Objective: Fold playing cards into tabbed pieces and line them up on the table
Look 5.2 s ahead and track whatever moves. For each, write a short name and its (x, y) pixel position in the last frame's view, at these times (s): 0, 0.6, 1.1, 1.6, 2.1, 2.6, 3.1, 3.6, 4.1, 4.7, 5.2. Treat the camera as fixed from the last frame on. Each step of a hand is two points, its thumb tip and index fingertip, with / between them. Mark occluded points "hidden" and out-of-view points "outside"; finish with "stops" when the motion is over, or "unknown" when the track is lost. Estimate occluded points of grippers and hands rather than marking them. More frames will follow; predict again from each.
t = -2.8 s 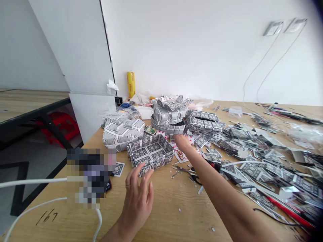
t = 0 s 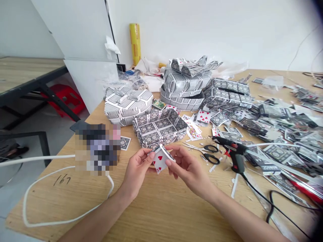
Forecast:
folded playing card pair (red hearts, black patterned backs): (162, 160) (166, 164) (162, 167) (174, 150) (172, 163) (172, 166) (173, 167) (173, 167) (173, 166) (173, 165) (170, 164)
left hand: (156, 152)/(155, 155) (166, 162)/(162, 164) (155, 153)/(164, 154) (164, 168)/(164, 149) (159, 165)/(159, 151) (168, 176)/(161, 155) (170, 180)/(163, 156) (172, 185)/(164, 157) (171, 184)/(164, 154) (174, 184)/(166, 151) (170, 177)/(171, 154)
right hand: (167, 160)/(164, 150) (171, 156)/(167, 157) (173, 160)/(168, 163) (193, 155)/(190, 135) (182, 166)/(167, 147) (184, 170)/(170, 152) (180, 174)/(169, 156) (182, 174)/(172, 156) (183, 173)/(172, 152) (176, 181)/(168, 152) (172, 172)/(172, 156)

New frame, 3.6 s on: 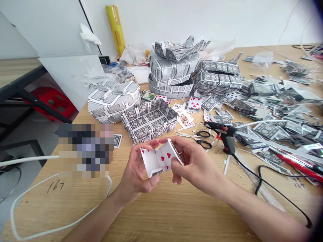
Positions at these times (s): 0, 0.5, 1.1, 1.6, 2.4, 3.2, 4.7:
left hand: (161, 178)/(151, 150) (161, 177)/(152, 148) (163, 176)/(153, 144) (159, 170)/(160, 146) (158, 163)/(168, 157) (165, 176)/(152, 137) (165, 174)/(155, 142)
right hand: (171, 165)/(161, 148) (171, 164)/(160, 144) (165, 173)/(155, 145) (157, 166)/(159, 148) (165, 146)/(158, 140) (157, 183)/(152, 153) (159, 157)/(158, 128)

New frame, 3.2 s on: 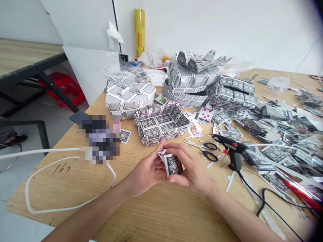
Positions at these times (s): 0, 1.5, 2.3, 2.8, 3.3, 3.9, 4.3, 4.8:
folded playing card pair (red hearts, black patterned backs): (171, 163) (168, 164) (172, 159) (160, 162) (157, 166) (155, 167) (156, 170) (157, 174)
left hand: (174, 178)/(163, 139) (172, 177)/(168, 144) (165, 168)/(165, 146) (170, 165)/(173, 151) (169, 167)/(174, 151) (166, 167)/(173, 152) (167, 170)/(176, 160) (173, 178)/(174, 170)
right hand: (168, 183)/(164, 154) (172, 159)/(173, 131) (162, 170)/(171, 137) (164, 170)/(158, 158) (174, 169)/(160, 160) (169, 172)/(158, 166) (166, 172)/(159, 166) (172, 182)/(160, 174)

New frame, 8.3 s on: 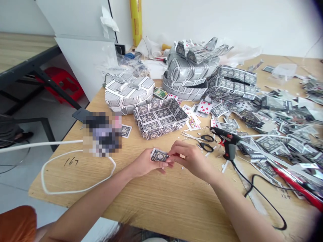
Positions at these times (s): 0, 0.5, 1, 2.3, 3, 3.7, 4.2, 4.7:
folded playing card pair (red hearts, black patterned backs): (159, 156) (157, 156) (157, 155) (152, 152) (157, 160) (161, 160) (155, 160) (155, 160)
left hand: (171, 166)/(171, 158) (160, 147)/(166, 154) (162, 147)/(166, 156) (150, 141)/(150, 152) (157, 148)/(153, 161) (157, 148)/(154, 160) (154, 145)/(152, 141) (157, 147)/(153, 142)
right hand: (168, 157)/(170, 160) (165, 152)/(165, 149) (163, 151)/(159, 152) (157, 157)/(160, 168) (160, 152)/(165, 163) (166, 144)/(170, 157) (189, 111)/(194, 107) (196, 102)/(196, 104)

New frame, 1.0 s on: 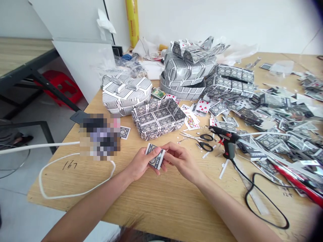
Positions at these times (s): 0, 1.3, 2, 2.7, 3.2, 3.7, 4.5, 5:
folded playing card pair (red hearts, black patterned backs): (155, 157) (150, 153) (155, 161) (160, 161) (153, 161) stops
left hand: (161, 148)/(165, 157) (148, 142)/(149, 153) (156, 149)/(152, 162) (156, 149)/(153, 161) (153, 146)/(151, 142) (156, 148)/(152, 143) (155, 143)/(161, 144) (157, 147)/(165, 145)
right hand: (161, 152)/(158, 153) (155, 158)/(159, 169) (159, 153)/(164, 164) (165, 144)/(169, 157) (188, 110)/(192, 106) (194, 101)/(194, 104) (165, 160)/(156, 150) (170, 156)/(159, 149)

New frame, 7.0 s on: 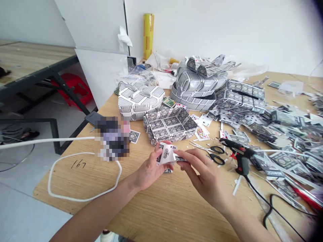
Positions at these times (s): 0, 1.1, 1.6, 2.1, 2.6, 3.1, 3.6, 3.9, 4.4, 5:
folded playing card pair (ace of spades and hearts): (168, 154) (167, 171) (169, 172) (166, 177) (168, 177) (167, 179) (168, 179) (171, 181) (171, 175) (166, 168)
left hand: (161, 147)/(170, 145) (183, 185)/(175, 171) (180, 179)/(177, 168) (177, 183)/(179, 175) (180, 187)/(182, 174) (177, 187)/(179, 173) (174, 182)/(178, 172) (174, 179)/(174, 170) (169, 173)/(172, 165) (171, 170)/(170, 165)
right hand: (183, 164)/(174, 152) (179, 173)/(176, 161) (180, 175)/(174, 165) (182, 183)/(172, 173) (179, 185)/(170, 174) (177, 179)/(179, 171) (178, 178)/(177, 174) (175, 174)/(179, 164) (175, 166)/(176, 155) (175, 168)/(175, 163)

